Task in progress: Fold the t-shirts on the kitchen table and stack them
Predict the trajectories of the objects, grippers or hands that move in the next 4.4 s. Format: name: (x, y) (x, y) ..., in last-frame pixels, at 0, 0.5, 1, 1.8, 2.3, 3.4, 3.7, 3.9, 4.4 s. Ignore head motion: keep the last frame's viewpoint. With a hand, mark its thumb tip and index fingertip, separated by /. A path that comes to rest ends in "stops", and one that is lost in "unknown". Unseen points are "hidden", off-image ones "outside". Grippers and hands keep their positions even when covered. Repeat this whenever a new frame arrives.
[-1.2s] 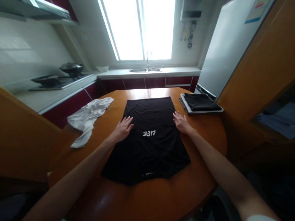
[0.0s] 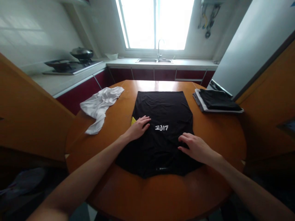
left hand: (149, 124)/(152, 120) (151, 124)/(152, 120) (151, 123)/(152, 120) (148, 124)/(151, 118) (147, 123)/(147, 117) (126, 116)/(130, 111) (131, 117)/(135, 116) (131, 116)/(134, 114) (147, 122)/(150, 117)
right hand: (180, 146)/(181, 144) (199, 156)/(197, 158) (194, 150)/(190, 149) (175, 121)/(175, 113) (175, 123)/(176, 116) (191, 118)/(190, 113) (195, 117)/(191, 113) (196, 117)/(193, 112) (189, 115)/(189, 111)

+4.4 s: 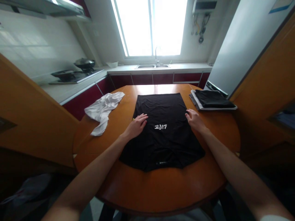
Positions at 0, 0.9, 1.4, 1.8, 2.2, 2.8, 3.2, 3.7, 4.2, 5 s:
black printed t-shirt: (161, 127) (161, 127) (161, 127) (161, 127) (161, 127) (161, 127) (161, 127) (162, 128) (162, 129) (161, 121)
right hand: (186, 114)/(186, 110) (174, 124)/(175, 117) (172, 126)/(170, 118) (169, 136)/(166, 125) (174, 153)/(170, 135) (182, 172)/(175, 146) (188, 162)/(178, 153) (204, 155)/(193, 151) (209, 158)/(197, 158) (186, 116)/(187, 116)

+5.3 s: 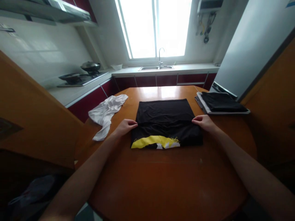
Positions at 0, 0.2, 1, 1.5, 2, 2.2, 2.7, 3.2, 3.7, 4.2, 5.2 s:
left hand: (139, 126)/(138, 126) (138, 122)/(137, 121) (149, 128)/(151, 122) (152, 135)/(153, 125) (136, 122)/(136, 122) (137, 123)/(137, 123) (138, 120)/(137, 120) (153, 131)/(155, 124) (155, 134)/(154, 125) (162, 144)/(164, 133) (134, 147)/(145, 142)
right hand: (191, 122)/(192, 123) (192, 118)/(192, 119) (184, 120)/(182, 116) (180, 128)/(183, 121) (192, 120)/(193, 121) (192, 120)/(192, 120) (194, 116)/(193, 115) (172, 130)/(171, 123) (184, 125)/(187, 119) (172, 136)/(173, 126) (198, 143)/(191, 138)

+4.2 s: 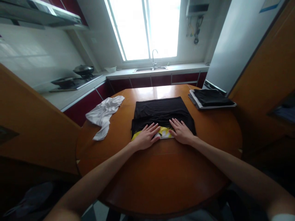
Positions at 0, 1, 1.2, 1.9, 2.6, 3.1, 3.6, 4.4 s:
black printed t-shirt: (161, 118) (163, 118) (164, 118) (162, 118) (166, 145) (162, 136) (162, 130) (162, 130)
left hand: (160, 137)/(161, 128) (134, 141)/(144, 136) (132, 141)/(144, 137) (134, 138)/(142, 135) unknown
right hand: (169, 130)/(170, 121) (192, 134)/(186, 130) (195, 133)/(186, 130) (196, 131)/(190, 130) (215, 135)/(211, 139) (186, 119)/(185, 119) (182, 117)/(182, 114) (181, 123)/(184, 116)

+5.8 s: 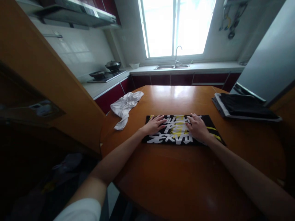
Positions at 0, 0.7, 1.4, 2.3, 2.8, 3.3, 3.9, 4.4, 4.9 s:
black printed t-shirt: (179, 130) (179, 130) (183, 138) (183, 135) stops
left hand: (164, 124)/(166, 119) (147, 132)/(143, 135) (143, 141)/(144, 142) (142, 135)/(142, 138) (166, 119)/(164, 114) (173, 120)/(170, 114) (160, 119)/(155, 113) (152, 116)/(146, 118) unknown
right hand: (188, 121)/(188, 116) (192, 121)/(194, 118) (190, 122)/(191, 120) (190, 122)/(191, 120) (190, 122)/(192, 117) (184, 122)/(184, 115) (192, 119)/(195, 114) (194, 118)/(197, 114) (195, 119)/(197, 114)

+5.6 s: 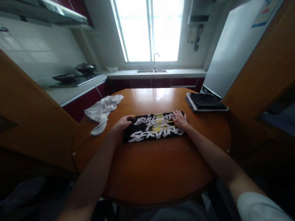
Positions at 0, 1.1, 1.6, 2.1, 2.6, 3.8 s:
black printed t-shirt: (156, 126) (168, 125) (169, 122) (175, 122) (177, 122) (176, 124)
left hand: (132, 124)/(135, 119) (153, 128)/(155, 111) (155, 123)/(159, 120) (166, 136)/(170, 127) (166, 137)/(171, 131) (165, 117)/(169, 116)

